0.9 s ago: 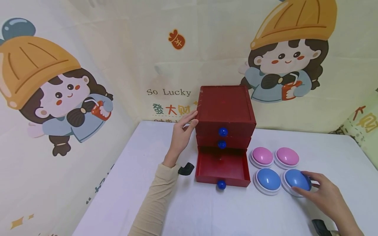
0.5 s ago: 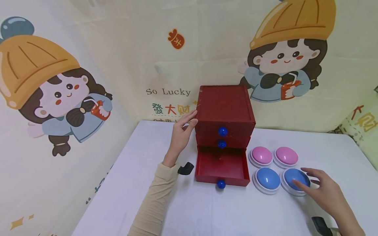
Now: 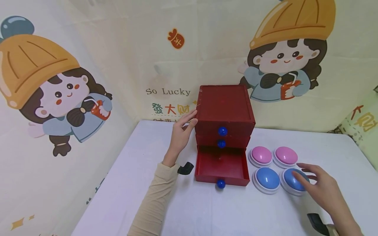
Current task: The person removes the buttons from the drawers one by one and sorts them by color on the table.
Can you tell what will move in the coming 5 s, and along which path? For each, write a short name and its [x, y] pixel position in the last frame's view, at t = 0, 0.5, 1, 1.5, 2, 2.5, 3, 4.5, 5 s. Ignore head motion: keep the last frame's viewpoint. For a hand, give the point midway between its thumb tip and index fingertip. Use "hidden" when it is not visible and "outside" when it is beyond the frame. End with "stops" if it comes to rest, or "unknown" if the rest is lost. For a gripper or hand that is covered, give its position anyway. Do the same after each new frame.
right hand: [297, 171] [284, 169] [268, 172] [255, 175] [244, 181] [235, 189] [228, 189] [223, 185] [223, 181]

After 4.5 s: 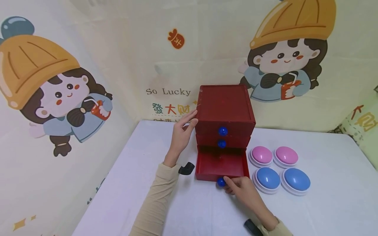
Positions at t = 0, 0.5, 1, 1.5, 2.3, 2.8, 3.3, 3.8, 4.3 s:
red drawer with blue knob: [222, 165] [222, 163] [222, 160] [221, 157] [221, 154] [221, 152] stops
right hand: [224, 185] [224, 181] [224, 175] [222, 169] [223, 162] [223, 158] [223, 156] stops

